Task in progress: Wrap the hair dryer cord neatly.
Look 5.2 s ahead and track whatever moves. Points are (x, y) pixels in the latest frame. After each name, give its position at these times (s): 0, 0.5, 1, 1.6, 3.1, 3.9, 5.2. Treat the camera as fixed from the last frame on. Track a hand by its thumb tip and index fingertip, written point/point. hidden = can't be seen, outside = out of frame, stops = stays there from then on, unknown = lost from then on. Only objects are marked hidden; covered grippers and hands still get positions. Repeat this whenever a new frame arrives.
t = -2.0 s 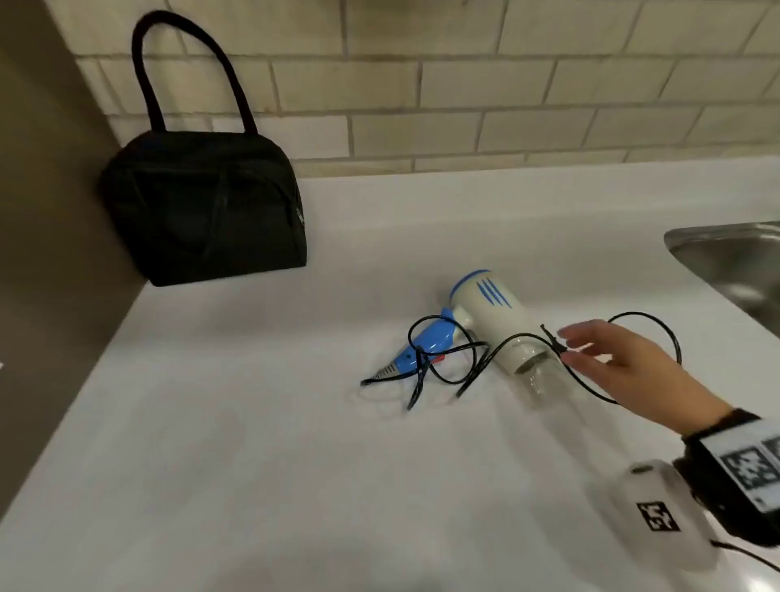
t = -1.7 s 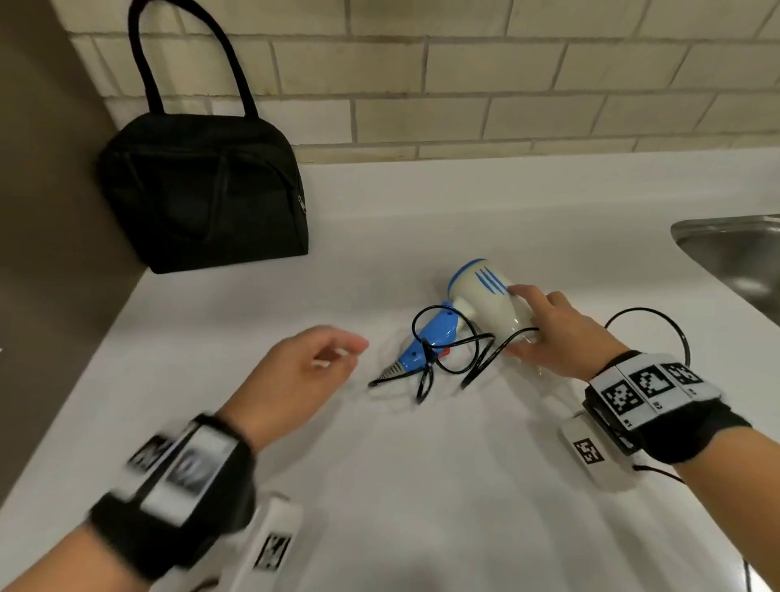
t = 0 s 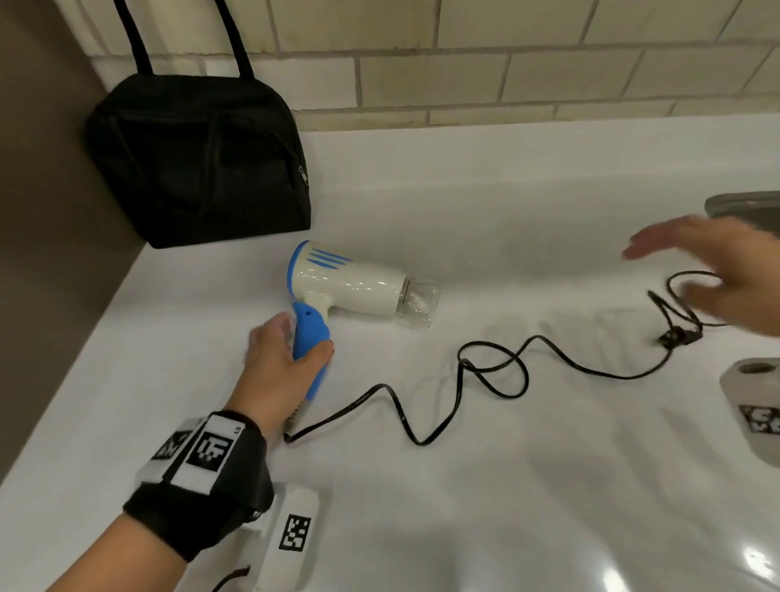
black power cord with plug: (494, 367) (477, 353) (491, 296) (527, 406) (464, 407) (396, 328) (459, 272)
left hand: (330, 335)/(296, 309) (444, 366)/(445, 386) (337, 313)/(361, 333) (415, 333)/(433, 352) (333, 352)/(347, 383) (388, 353)/(435, 362) (246, 305)/(255, 341)
right hand: (667, 287)/(611, 250) (494, 366)/(476, 372) (669, 271)/(658, 284) (603, 316)/(544, 233) (498, 339)/(481, 283) (403, 347)/(388, 363) (706, 252)/(662, 239)

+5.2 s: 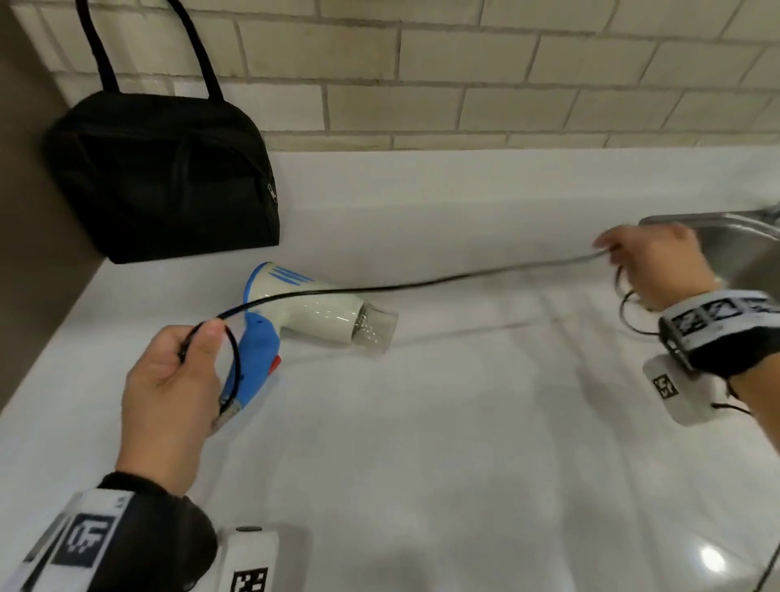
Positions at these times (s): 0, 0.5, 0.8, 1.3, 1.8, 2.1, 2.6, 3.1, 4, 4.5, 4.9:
black power cord with plug: (420, 283) (429, 248) (455, 223) (454, 305) (352, 286) (333, 325) (319, 337) (334, 341) (339, 359) (334, 395) (305, 346)
left hand: (214, 315)/(222, 350) (114, 316)/(114, 357) (172, 316)/(175, 364) (229, 322)/(226, 372) (317, 340)/(361, 337) (311, 348)/(356, 325) (327, 357)/(358, 307) (349, 339)/(377, 323) (339, 340)/(311, 406) (322, 330)/(320, 381) (251, 299)/(257, 340)
right hand: (634, 264)/(598, 254) (709, 176)/(695, 205) unknown

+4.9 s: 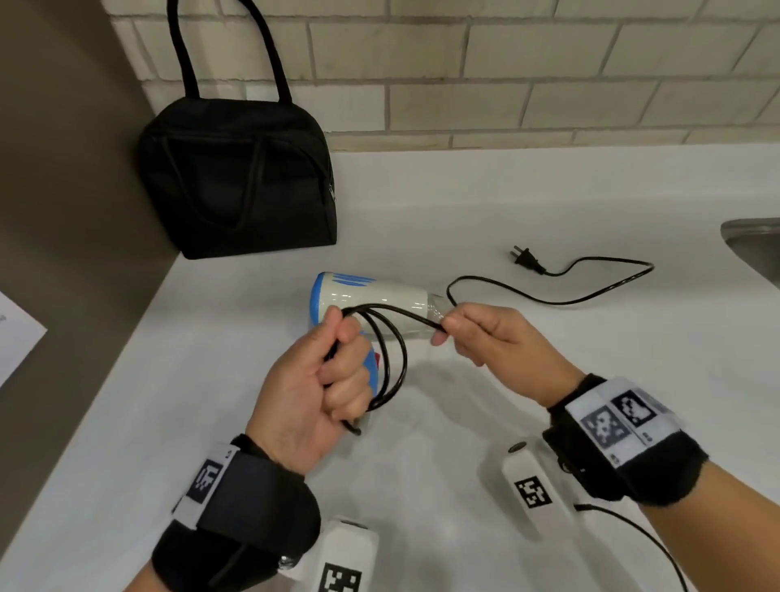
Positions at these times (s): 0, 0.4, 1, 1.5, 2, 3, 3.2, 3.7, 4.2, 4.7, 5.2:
black power cord with plug: (383, 352) (391, 317) (409, 330) (404, 377) (407, 385) (379, 364) (386, 345) (407, 324) (436, 390) (392, 356) (382, 292)
left hand: (335, 303)/(345, 346) (419, 317)/(420, 373) (462, 353)/(446, 356) (421, 334)/(426, 380) (427, 356)/(421, 392) (361, 324)/(354, 355) (360, 301)/(373, 339) (452, 351)/(439, 366) (450, 380)/(424, 420) (343, 304)/(344, 370) (408, 292)/(412, 354)
right hand: (440, 316)/(434, 344) (401, 366)/(407, 381) (419, 410)/(419, 431) (435, 407)/(439, 374) (401, 365)/(408, 369) (437, 318)/(435, 324) (432, 316)/(436, 340) (411, 403)/(416, 412) (409, 385)/(434, 376) (438, 342)/(429, 338) (425, 388)/(414, 381)

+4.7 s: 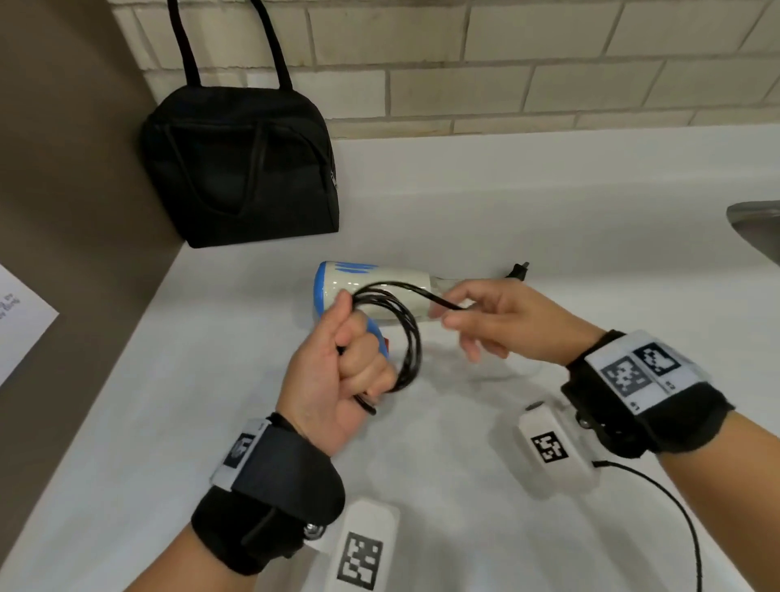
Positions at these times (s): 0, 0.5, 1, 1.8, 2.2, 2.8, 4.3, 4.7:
black power cord with plug: (392, 333) (382, 271) (398, 305) (394, 331) (393, 338) (370, 311) (378, 342) (342, 356)
left hand: (344, 283)/(345, 345) (406, 268)/(411, 329) (435, 310)/(426, 346) (381, 289)/(396, 316) (354, 287)/(363, 320) (323, 269)/(343, 303) (353, 294)/(331, 340) (317, 300)/(296, 356)
right hand: (438, 321)/(429, 317) (425, 366)/(415, 360) (418, 371)/(428, 366) (395, 287)/(379, 273) (374, 297)/(360, 287) (450, 318)/(433, 311) (413, 275)/(402, 282) (357, 287)/(328, 295)

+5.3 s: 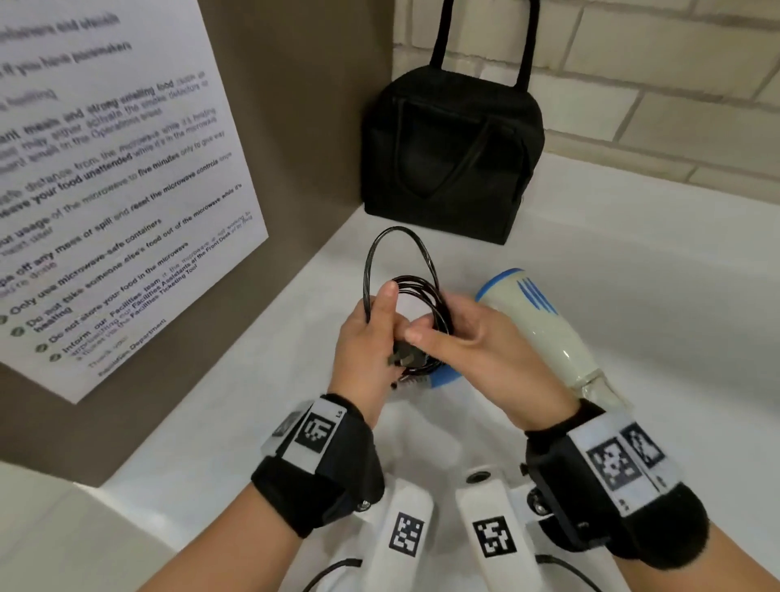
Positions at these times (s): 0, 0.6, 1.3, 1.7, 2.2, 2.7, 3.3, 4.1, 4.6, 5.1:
black power cord with plug: (414, 315) (429, 298) (421, 276) (415, 327) (401, 354) (388, 330) (394, 331) (424, 331) (414, 320) (420, 319)
left hand: (393, 281)/(404, 327) (418, 266)/(414, 307) (461, 264)/(459, 282) (422, 297)/(437, 286) (419, 343)/(414, 324) (391, 300)/(389, 303) (394, 302)/(391, 305) (415, 292)/(422, 303) (408, 272)/(412, 287) (413, 289)/(421, 275)
right hand: (408, 322)/(400, 304) (414, 359)/(418, 334) (351, 359)/(346, 357) (575, 59)/(542, 77) (404, 286)/(412, 282) (402, 313)/(398, 297) (409, 334)/(414, 283) (441, 318)/(422, 324) (432, 327)/(420, 316) (501, 271)/(475, 289)

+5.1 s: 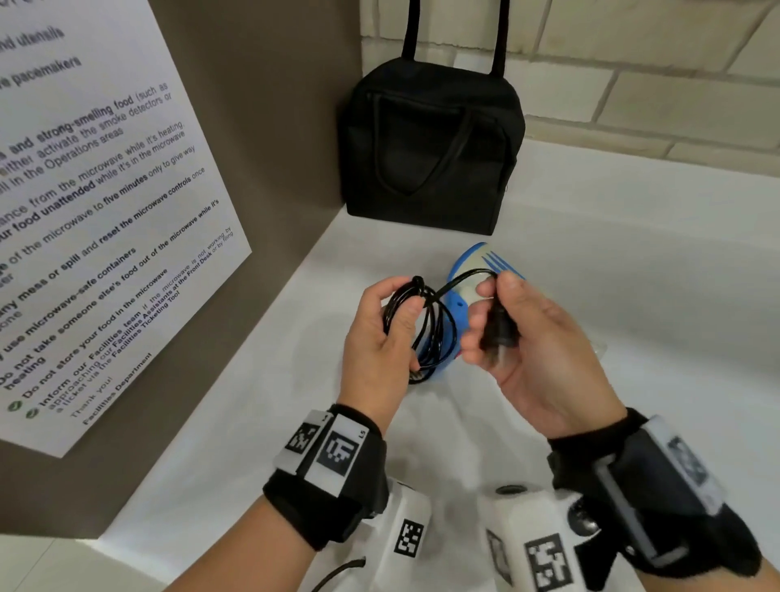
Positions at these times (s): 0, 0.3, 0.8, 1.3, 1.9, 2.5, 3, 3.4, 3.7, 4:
black power cord with plug: (423, 327) (411, 333) (450, 358) (429, 335) (451, 359) (459, 380) (458, 361) (453, 356) (459, 363) (457, 366)
left hand: (412, 294)/(419, 281) (387, 293)/(407, 278) (434, 316)/(464, 304) (414, 293)/(436, 275) (438, 317)/(469, 279) (479, 346)/(496, 298) (478, 323)/(482, 277) (468, 335)/(464, 273) (483, 348)/(474, 275) (469, 330)/(480, 280)
right hand: (503, 271)/(478, 293) (486, 351)/(480, 355) (519, 214)/(490, 222) (445, 281)/(435, 297) (439, 312)/(429, 326) (448, 326)/(437, 333) (480, 324)/(470, 312) (487, 386)/(468, 316) (467, 359)/(461, 327) (490, 345)/(493, 316)

